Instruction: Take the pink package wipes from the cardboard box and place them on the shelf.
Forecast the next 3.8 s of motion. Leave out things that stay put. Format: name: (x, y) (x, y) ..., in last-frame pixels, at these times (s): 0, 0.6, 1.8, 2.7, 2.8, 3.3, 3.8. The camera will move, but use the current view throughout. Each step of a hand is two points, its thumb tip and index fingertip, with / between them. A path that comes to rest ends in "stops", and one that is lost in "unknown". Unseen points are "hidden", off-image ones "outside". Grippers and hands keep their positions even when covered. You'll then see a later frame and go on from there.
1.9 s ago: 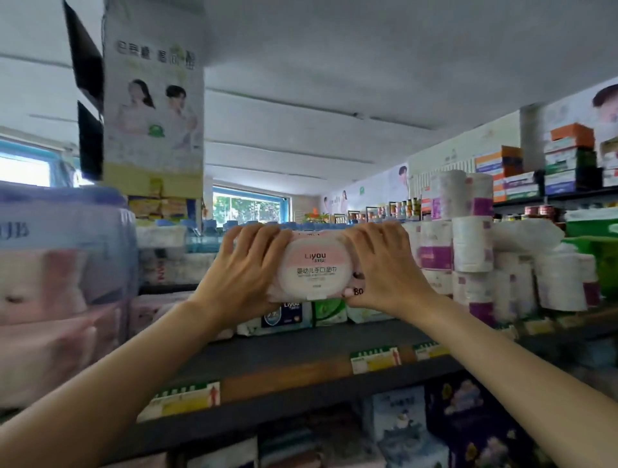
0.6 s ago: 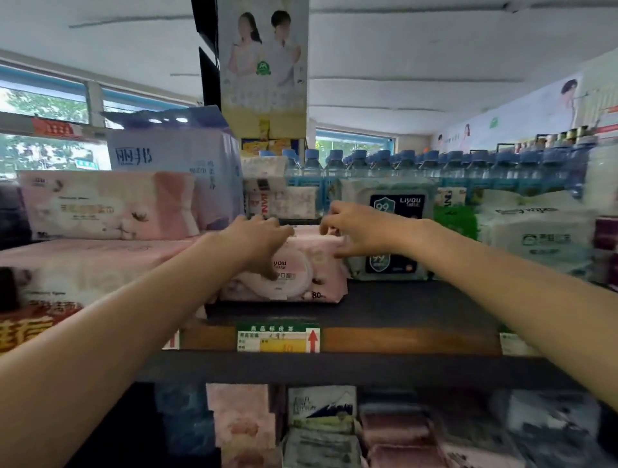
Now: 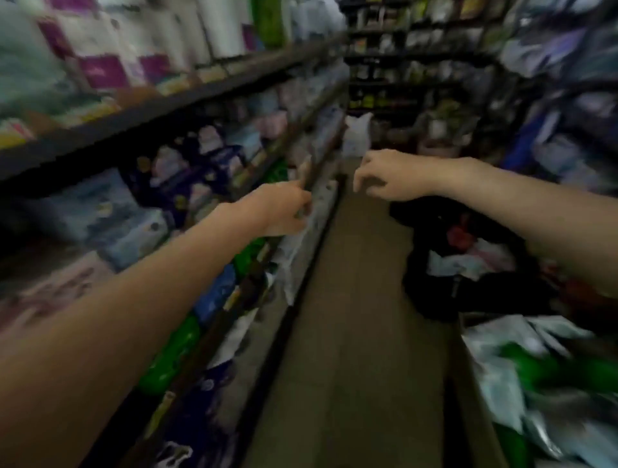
small green wipes pouch: (529, 369) (529, 369) (555, 349) (543, 342) (545, 339) (547, 250) (363, 115)
small green wipes pouch: hidden outside (592, 370) (585, 370) (610, 372) (617, 242) (423, 102)
left hand: (304, 217)/(307, 206) (557, 363)/(562, 351) (560, 328)/(550, 324) (548, 327)/(530, 313) (550, 324)/(533, 306) (534, 236)/(552, 225) (344, 88)/(356, 71)
right hand: (364, 188)/(352, 191) outside (600, 381)/(608, 364) (606, 365)/(598, 361) (609, 354)/(601, 355) (594, 212)/(583, 203) (382, 70)/(370, 58)

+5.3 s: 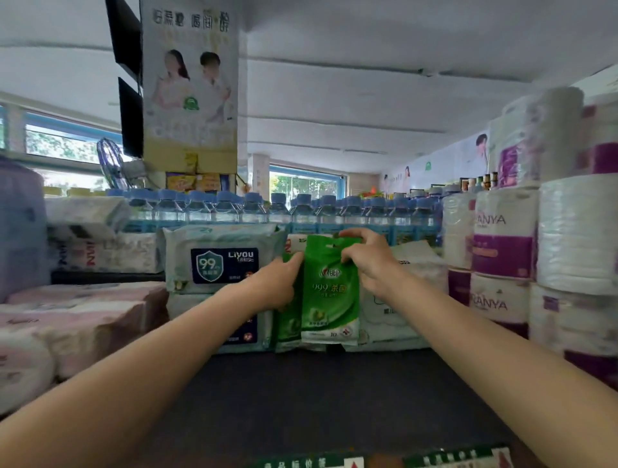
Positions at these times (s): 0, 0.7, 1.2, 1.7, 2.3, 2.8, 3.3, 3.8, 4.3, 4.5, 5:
small green wipes pouch: (289, 304) (288, 312) (281, 313) (260, 340) hidden hidden hidden hidden hidden hidden hidden
small green wipes pouch: (330, 290) (324, 299) (317, 314) (310, 306) stops
light blue Liyou 99 wipes pack: hidden hidden hidden hidden hidden hidden hidden hidden hidden outside (120, 324)
left hand: (285, 286)/(301, 248) (276, 276)/(286, 264) (269, 282)/(273, 269) (438, 416)/(461, 401) unknown
right hand: (341, 262)/(336, 236) (331, 265)/(320, 243) (330, 263)/(322, 255) outside unknown

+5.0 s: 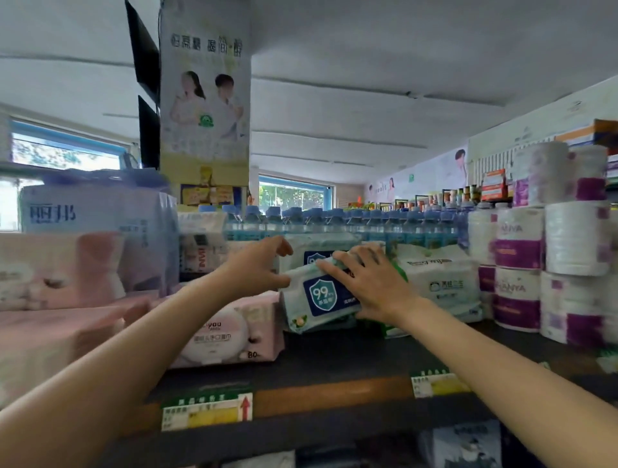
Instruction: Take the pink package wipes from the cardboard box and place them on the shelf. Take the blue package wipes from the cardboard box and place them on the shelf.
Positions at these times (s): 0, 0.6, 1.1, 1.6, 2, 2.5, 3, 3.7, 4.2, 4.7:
light blue Liyou 99 wipes pack: (323, 294) (324, 318) (338, 318) stops
small white baby wipes packets: hidden hidden hidden hidden hidden hidden hidden hidden outside (462, 259)
left hand: (294, 275)/(293, 248) (298, 319)/(303, 278) (589, 437)/(581, 390) unknown
right hand: (356, 325)/(325, 259) (345, 333)/(327, 283) (593, 426)/(573, 395) unknown

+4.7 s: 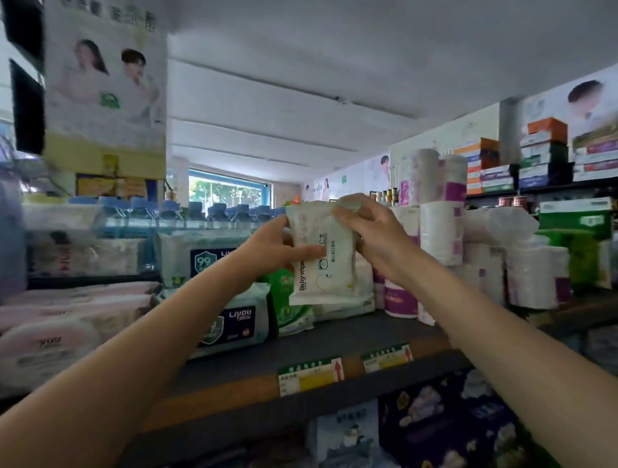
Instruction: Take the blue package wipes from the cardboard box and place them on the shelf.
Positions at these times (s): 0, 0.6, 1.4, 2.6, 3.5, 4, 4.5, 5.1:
small white baby wipes packets: (323, 253) (335, 293) (341, 300) stops
small white baby wipes packets: hidden hidden hidden hidden hidden outside (418, 283) (370, 297)
left hand: (324, 251)/(314, 233) (317, 297)/(307, 273) (490, 370)/(488, 320) unknown
right hand: (329, 211)/(333, 203) (339, 296)/(340, 251) (488, 389)/(483, 350) unknown

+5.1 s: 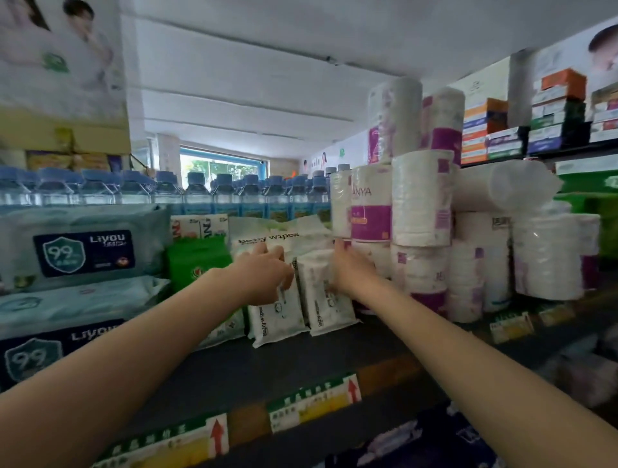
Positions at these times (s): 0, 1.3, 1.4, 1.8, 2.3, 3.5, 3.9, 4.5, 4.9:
small white baby wipes packets: (325, 291) hidden hidden hidden hidden (303, 316) stops
small green wipes pouch: hidden hidden hidden hidden hidden (416, 420) (215, 264) (196, 324) hidden

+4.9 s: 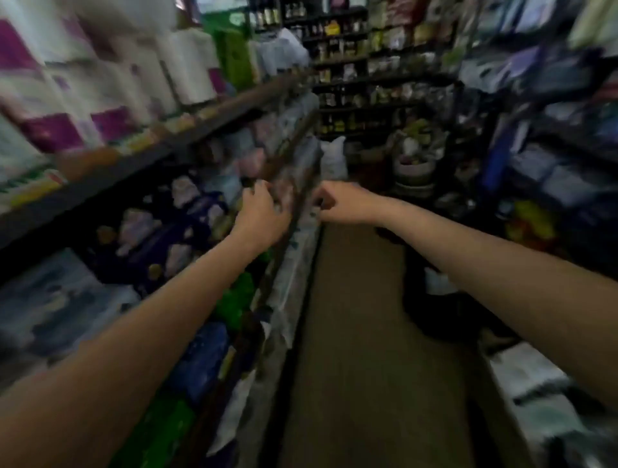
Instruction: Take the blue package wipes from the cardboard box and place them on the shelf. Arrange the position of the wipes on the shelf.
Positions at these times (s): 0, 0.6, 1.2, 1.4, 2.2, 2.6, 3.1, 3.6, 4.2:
pink Liyou wipes pack: (546, 371) (546, 371) (542, 368) (532, 366) (513, 254) outside hidden hidden hidden
left hand: (288, 206)/(270, 189) (570, 367)/(559, 350) (534, 385)/(520, 359) (514, 379)/(502, 358) (513, 292)/(468, 239) (270, 118)/outside unknown
right hand: (313, 215)/(314, 202) outside (567, 380)/(541, 341) (542, 384)/(507, 349) (527, 264)/(503, 251) (313, 88)/(264, 32) unknown

